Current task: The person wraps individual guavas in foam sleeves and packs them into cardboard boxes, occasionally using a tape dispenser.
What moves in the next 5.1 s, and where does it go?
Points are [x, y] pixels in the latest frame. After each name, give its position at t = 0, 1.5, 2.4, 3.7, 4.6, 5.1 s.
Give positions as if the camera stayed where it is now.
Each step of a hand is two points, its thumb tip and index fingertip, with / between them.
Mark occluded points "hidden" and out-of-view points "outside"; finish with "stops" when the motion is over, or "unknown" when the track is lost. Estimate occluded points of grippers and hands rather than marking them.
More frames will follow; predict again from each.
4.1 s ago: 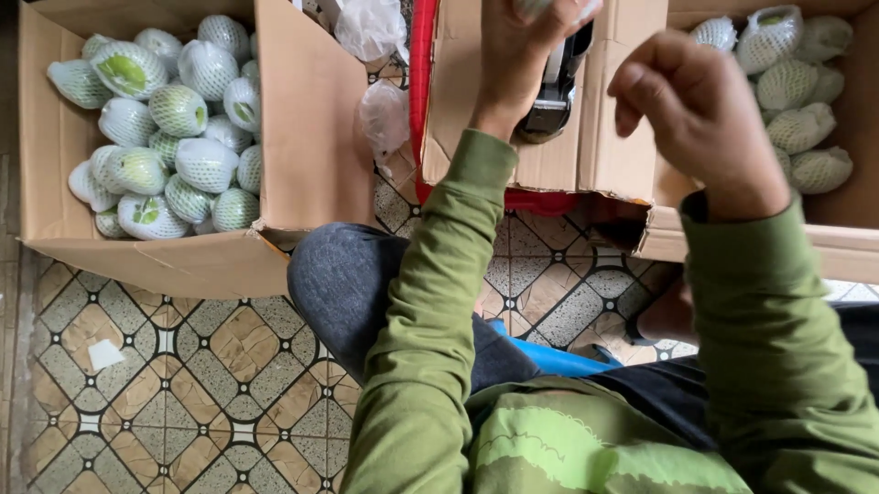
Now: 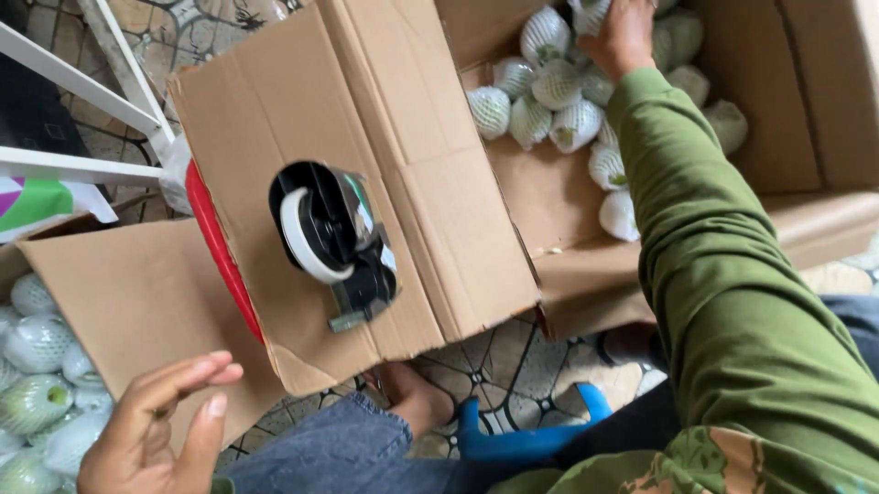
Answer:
guava in white foam net and clear plastic: [592, 14] [437, 443] [443, 374] [421, 409] [422, 404] [427, 374]
left hand: [220, 396]/[211, 364] outside/[351, 411] [342, 388]/[362, 358] [399, 414]/[373, 395] [359, 429]/[359, 432] [416, 423]/[402, 427]
right hand: [583, 42]/outside outside/[458, 316] [512, 338]/[398, 310] [478, 436]/[409, 310] [470, 374]/[402, 303] [471, 359]/[407, 299]

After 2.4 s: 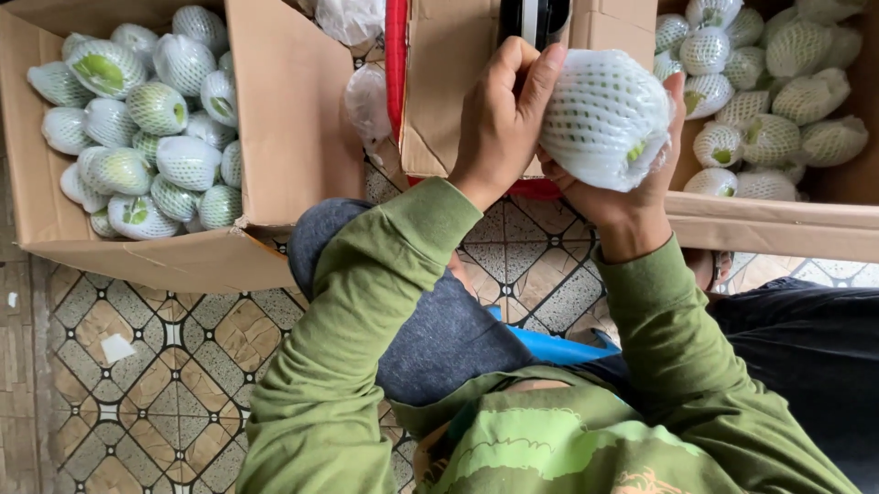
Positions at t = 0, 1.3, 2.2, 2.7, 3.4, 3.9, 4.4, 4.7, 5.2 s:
guava in white foam net and clear plastic: [604, 118] [583, 129] [585, 126] [582, 124] [577, 128] [576, 127] [569, 132] [556, 137] [561, 143]
left hand: [554, 62]/[538, 90] [576, 113]/[578, 74] [559, 91]/[568, 82] [556, 161]/[552, 150] [528, 101]/[558, 102] [522, 126]/[557, 121] [528, 80]/[523, 88] [513, 83]/[514, 87] [513, 137]/[549, 80]
right hand: [687, 88]/[574, 73] [636, 145]/[589, 71] [630, 119]/[577, 73] [630, 115]/[576, 78] [621, 118]/[559, 93] [627, 114]/[565, 94] [624, 123]/[558, 86] [607, 130]/[547, 97] [610, 131]/[540, 101]

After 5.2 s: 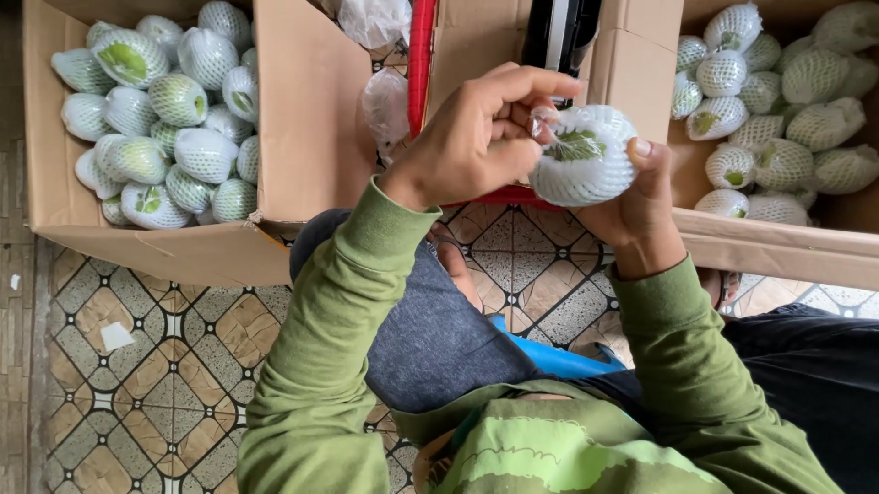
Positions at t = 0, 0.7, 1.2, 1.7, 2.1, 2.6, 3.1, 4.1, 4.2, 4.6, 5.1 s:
guava in white foam net and clear plastic: [584, 155] [599, 139] [604, 141] [611, 143] [612, 138] [585, 138] [574, 131] [584, 134] [590, 142] [581, 146] [574, 166]
left hand: [536, 147]/[576, 92] [527, 70]/[538, 58] [532, 121]/[565, 94] [528, 76]/[548, 50] [546, 95]/[567, 77] [515, 57]/[535, 45] [530, 73]/[548, 61] [553, 89]/[570, 69] [560, 93]/[579, 76] [551, 85]/[579, 77] [565, 108]/[581, 99]
right hand: [634, 146]/[562, 113] [611, 174]/[643, 98] [632, 163]/[640, 97] [603, 194]/[671, 111] [718, 145]/[593, 85] [560, 200]/[650, 117] [596, 178]/[599, 97] [643, 130]/[579, 88] [628, 126]/[553, 112] [647, 139]/[620, 87] [625, 130]/[577, 99]

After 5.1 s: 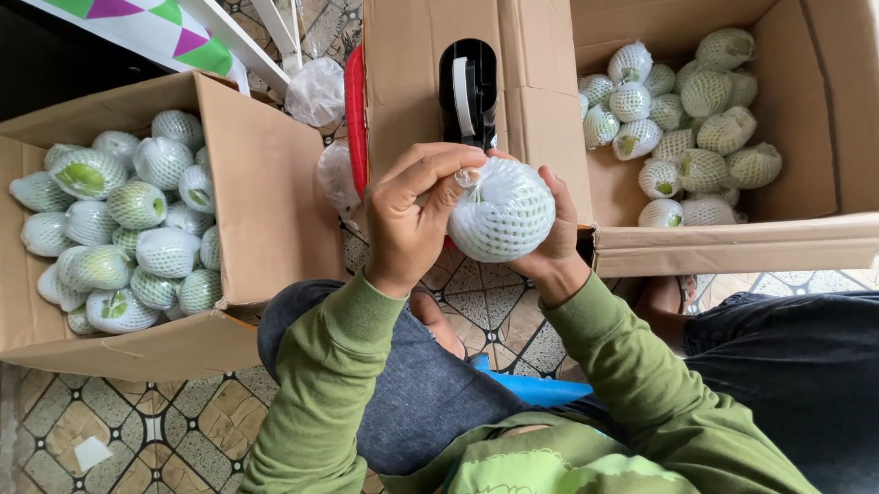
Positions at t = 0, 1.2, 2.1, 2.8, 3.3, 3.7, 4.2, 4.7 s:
guava in white foam net and clear plastic: [501, 210] [502, 216] [504, 218] [503, 220] [505, 220] [505, 220] [500, 203] [539, 161]
left hand: [468, 169]/[482, 159] [475, 176]/[489, 168] [477, 179]/[491, 171] [478, 181]/[493, 172] [480, 183]/[495, 175] [482, 180]/[496, 172] [467, 168]/[477, 157] [486, 167]/[502, 146]
right hand: [545, 169]/[499, 149] [538, 167]/[484, 157] [537, 163]/[472, 162] [534, 162]/[462, 171] [534, 159]/[458, 176] [539, 157]/[460, 182] [565, 182]/[481, 172] [532, 213]/[590, 126]

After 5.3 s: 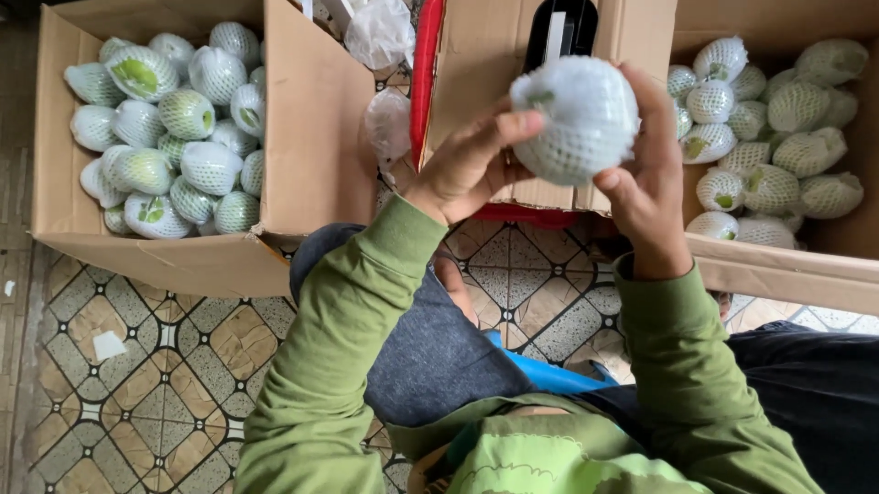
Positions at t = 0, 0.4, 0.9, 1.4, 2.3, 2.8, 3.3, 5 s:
guava in white foam net and clear plastic: [575, 119] [472, 35] [463, 31] hidden hidden [571, 45] [648, 67] [619, 66]
black tape dispenser: [562, 33] [555, 72] [553, 75] [565, 75] [564, 83] [546, 57] stops
strip of clear tape: hidden hidden hidden hidden [601, 131] hidden hidden [776, 53]
left hand: [531, 127]/[564, 100] [428, 46]/[454, 34] [425, 38]/[444, 18] outside outside [573, 58]/outside [678, 117]/[629, 32] [629, 60]/[592, 30]
right hand: [604, 176]/[625, 77] [504, 141]/[597, 94] [580, 119]/[607, 57] [585, 69]/[567, 109] [597, 133]/[591, 150] [683, 107]/[662, 124] [697, 80]/[706, 116] [835, 126]/[833, 123]

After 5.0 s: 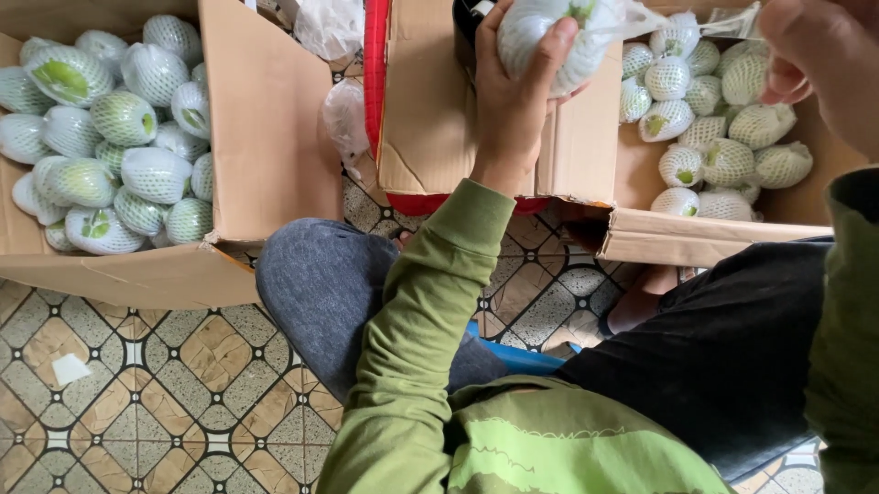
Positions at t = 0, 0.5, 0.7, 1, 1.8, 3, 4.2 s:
guava in white foam net and clear plastic: [556, 41] [536, 31] [572, 35] [576, 38] [610, 123] [576, 123] [578, 129]
strip of clear tape: [721, 23] hidden hidden hidden [681, 36] hidden hidden
left hand: [563, 34]/[529, 5] [508, 15]/outside [502, 16]/outside [513, 24]/outside [591, 112]/[594, 87] [541, 58]/[534, 58] [508, 73]/[516, 63]
right hand: [778, 93]/[777, 90] [708, 41]/[695, 20] [627, 95]/outside [614, 132]/outside [641, 153]/[658, 27] [627, 129]/[588, 67] [609, 144]/[629, 57]

